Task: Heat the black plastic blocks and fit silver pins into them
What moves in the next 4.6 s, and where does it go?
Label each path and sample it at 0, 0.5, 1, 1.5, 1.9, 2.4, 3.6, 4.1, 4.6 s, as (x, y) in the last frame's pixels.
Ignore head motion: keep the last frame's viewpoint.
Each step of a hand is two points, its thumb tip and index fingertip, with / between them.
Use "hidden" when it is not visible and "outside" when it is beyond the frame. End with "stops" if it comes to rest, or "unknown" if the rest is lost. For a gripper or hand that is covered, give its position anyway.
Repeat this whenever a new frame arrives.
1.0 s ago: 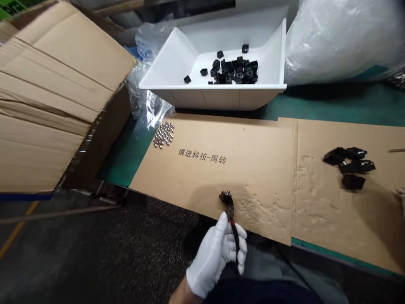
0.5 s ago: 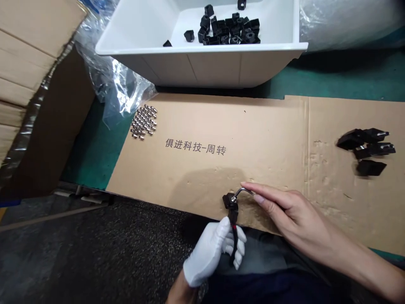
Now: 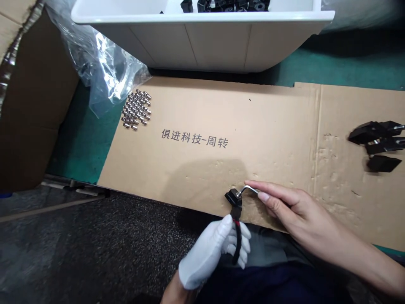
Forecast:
black pliers with red trim: (237, 221) (238, 227) (241, 227) (244, 223) (243, 225) (244, 222) (247, 220) stops
black plastic block: (233, 198) (239, 198) (239, 195) (240, 195) (241, 198) (242, 196) (240, 193) stops
silver L-shaped hex key: (252, 190) (254, 188) (255, 189) (257, 190) (262, 191) (263, 187) (265, 193) stops
left hand: (230, 214)/(249, 238) (225, 223)/(258, 246) (235, 230)/(261, 239) (237, 221)/(264, 248) (237, 219)/(256, 245) (240, 216)/(254, 244) (243, 218)/(262, 245) (248, 217)/(262, 242) (244, 216)/(259, 235)
right hand: (261, 196)/(245, 186) (262, 193)/(247, 186) (263, 194)/(248, 186) (266, 196)/(249, 188) (270, 196)/(252, 188) (272, 192)/(256, 182) (271, 204)/(260, 189) unknown

